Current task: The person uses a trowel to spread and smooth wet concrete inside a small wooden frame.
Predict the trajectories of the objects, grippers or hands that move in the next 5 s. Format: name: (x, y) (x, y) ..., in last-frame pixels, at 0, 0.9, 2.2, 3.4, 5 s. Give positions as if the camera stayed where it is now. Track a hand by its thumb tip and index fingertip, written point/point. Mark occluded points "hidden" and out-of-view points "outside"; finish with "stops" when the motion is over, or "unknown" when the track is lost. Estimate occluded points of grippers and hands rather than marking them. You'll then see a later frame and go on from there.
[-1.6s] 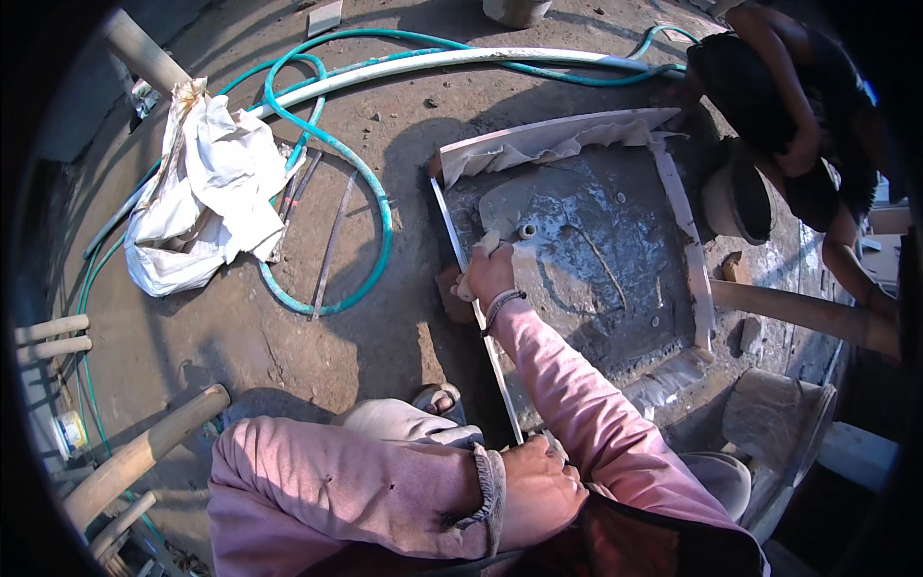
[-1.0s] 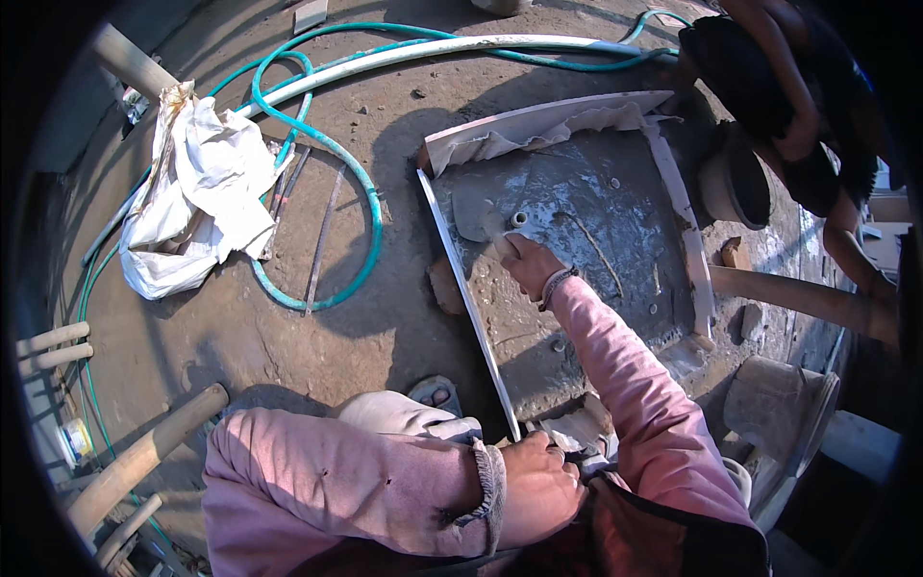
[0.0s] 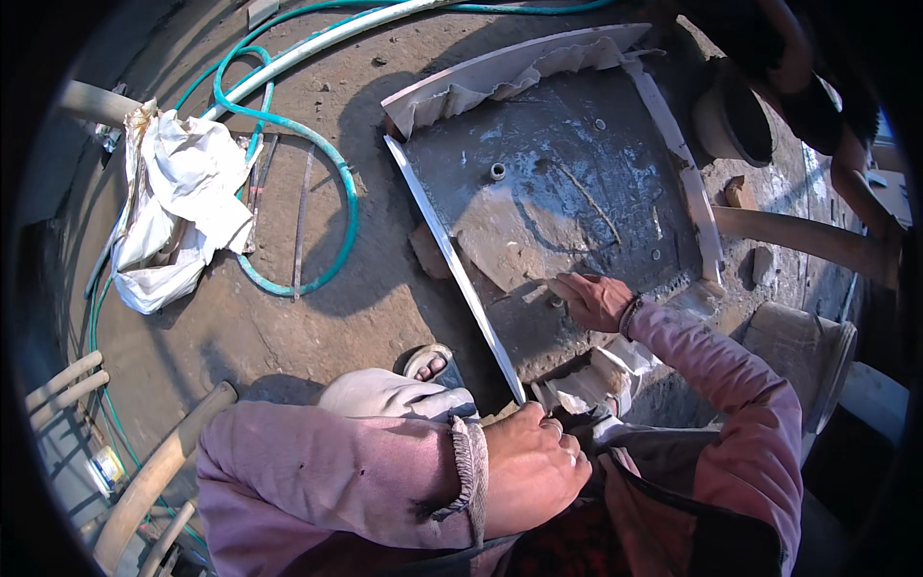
metal trowel with wooden handle: (519, 274) (585, 356) (606, 281) (593, 321) (662, 215)
left hand: (548, 485)/(561, 458) (529, 480)/(557, 454) (533, 317)/(542, 310) (498, 311)/(523, 304) (549, 222)/(584, 194)
right hand: (571, 299)/(560, 273) (628, 349)/(608, 337) (650, 305)/(638, 287) (635, 311)/(622, 302) (678, 251)/(674, 237)

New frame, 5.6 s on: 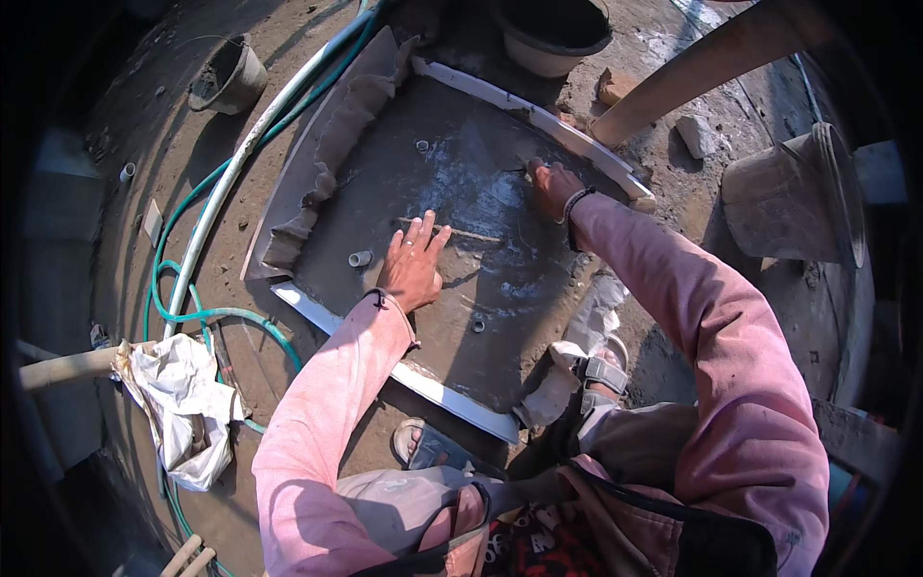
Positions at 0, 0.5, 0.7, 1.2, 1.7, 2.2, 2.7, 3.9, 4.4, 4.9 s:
metal trowel with wooden handle: (511, 159) (594, 184) (592, 184) (635, 200) (577, 240) (583, 266) (585, 259) (575, 226) (571, 263) (549, 320)
left hand: (429, 273)/(445, 226) (432, 270)/(448, 224) (428, 269)/(445, 225) (430, 262)/(448, 224) (418, 315)/(432, 265) (440, 511)/(442, 451) (434, 507)/(433, 442) (444, 526)/(452, 461) (444, 526)/(452, 460) (451, 538)/(460, 471)
right hand: (541, 174)/(541, 173) (622, 207)/(620, 201) (620, 198)/(617, 195) (684, 233)/(682, 226) (561, 274)/(563, 271) (555, 290)/(559, 287) (563, 277)/(560, 277) (611, 272)/(616, 265) (607, 233)/(588, 229) (575, 283)/(560, 283)

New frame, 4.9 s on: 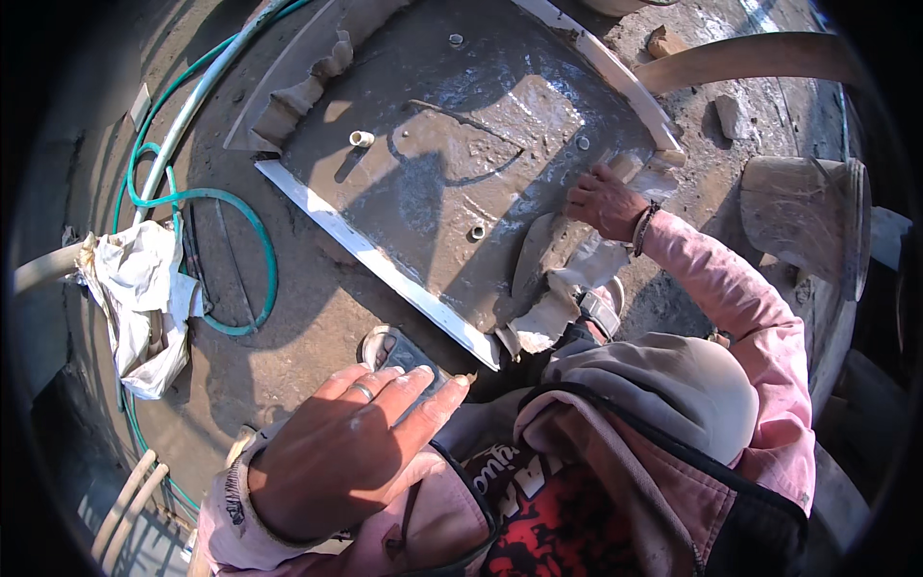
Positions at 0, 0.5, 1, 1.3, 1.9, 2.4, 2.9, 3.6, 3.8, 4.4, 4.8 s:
metal trowel with wooden handle: (551, 242) (524, 261) (588, 124) (579, 100) (582, 106) (475, 88) (559, 85) (499, 13) (490, 13) (473, 17) (539, 75)
left hand: (432, 471)/(455, 385) (433, 475)/(460, 392) (428, 474)/(456, 395) (427, 463)/(453, 384) (421, 462)/(448, 383) (442, 459)/(461, 378) (432, 477)/(451, 395) (431, 453)/(435, 369) (434, 451)/(443, 367) (435, 445)/(445, 360) (429, 442)/(441, 358)
right hand: (586, 211)/(571, 207) (549, 241)/(546, 241) (628, 154)/(624, 144) (609, 127)/(609, 121) (612, 138)/(613, 127) (519, 105)/(517, 101) (570, 88)/(576, 91) (512, 36)/(511, 32) (509, 33)/(508, 32) (496, 30)/(494, 31) (559, 91)/(558, 93)

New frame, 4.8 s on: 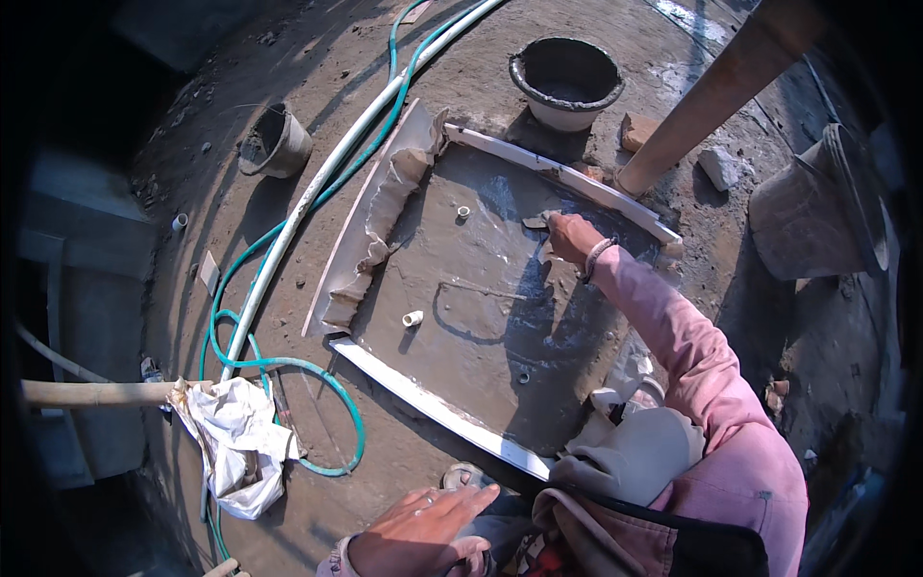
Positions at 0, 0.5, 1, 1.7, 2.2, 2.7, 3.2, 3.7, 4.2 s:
metal trowel with wooden handle: (539, 222) (568, 238) (630, 266) (572, 262) (588, 258) (617, 252) (639, 259) (620, 290) (578, 357)
left hand: (482, 542)/(489, 485) (474, 543)/(488, 486) (487, 552)/(495, 488) (476, 555)/(495, 497) (471, 555)/(494, 498) (475, 552)/(497, 496) (478, 556)/(496, 497) (487, 567)/(500, 509) (484, 567)/(501, 514)
right hand: (560, 232)/(561, 232) (581, 263)/(581, 256) (630, 308)/(633, 293) (576, 304)/(577, 285) (594, 295)/(600, 275) (642, 293)/(632, 268) (662, 308)/(660, 283) (651, 255)/(633, 260) (603, 326)/(595, 328)

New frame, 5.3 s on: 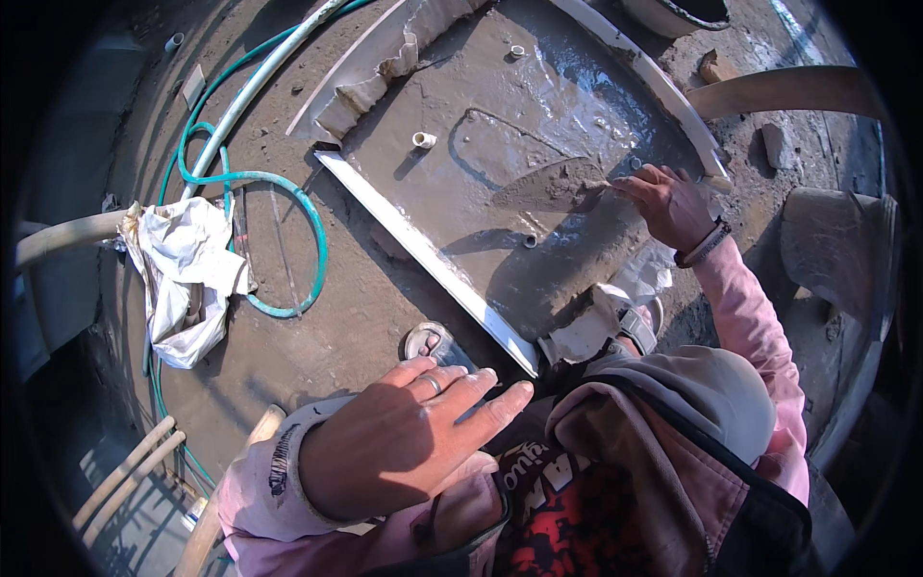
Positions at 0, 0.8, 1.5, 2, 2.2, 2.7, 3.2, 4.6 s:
metal trowel with wooden handle: (571, 186) (500, 219) (501, 212) (467, 189) (451, 201) (452, 192) (579, 108) (643, 147)
left hand: (481, 469)/(523, 390) (486, 484)/(522, 415) (485, 484)/(522, 415) (482, 480)/(521, 409) (478, 482)/(513, 406) (484, 476)/(520, 402) (484, 426)/(510, 349) (477, 442)/(513, 366)
right hand: (636, 204)/(619, 191) (546, 186)/(536, 189) (536, 178)/(529, 184) (512, 205)/(502, 192) (488, 229)/(485, 213) (499, 226)/(488, 206) (606, 154)/(605, 125) (662, 187)/(659, 173)

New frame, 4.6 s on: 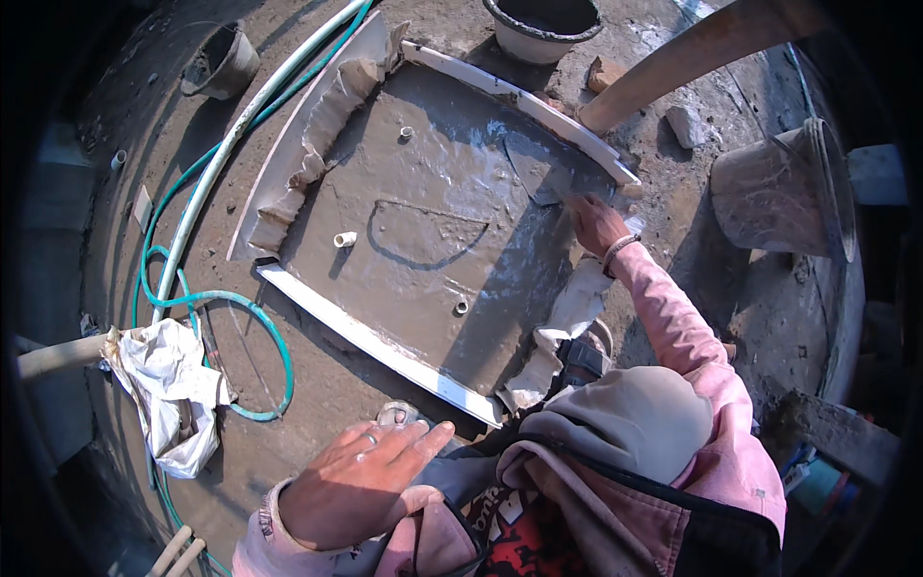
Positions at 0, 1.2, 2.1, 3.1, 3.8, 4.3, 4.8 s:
metal trowel with wooden handle: (548, 182) (463, 276) (459, 267) (402, 247) (398, 246) (378, 278) (383, 279)
left hand: (429, 499)/(441, 431) (436, 505)/(446, 434) (443, 513)/(455, 440) (440, 515)/(447, 446) stops
right hand: (577, 213)/(571, 200) (515, 285)/(493, 275) (510, 286)/(491, 272) (450, 265)/(438, 250) (448, 267)/(432, 248) (415, 306)/(411, 296) (418, 303)/(412, 291)

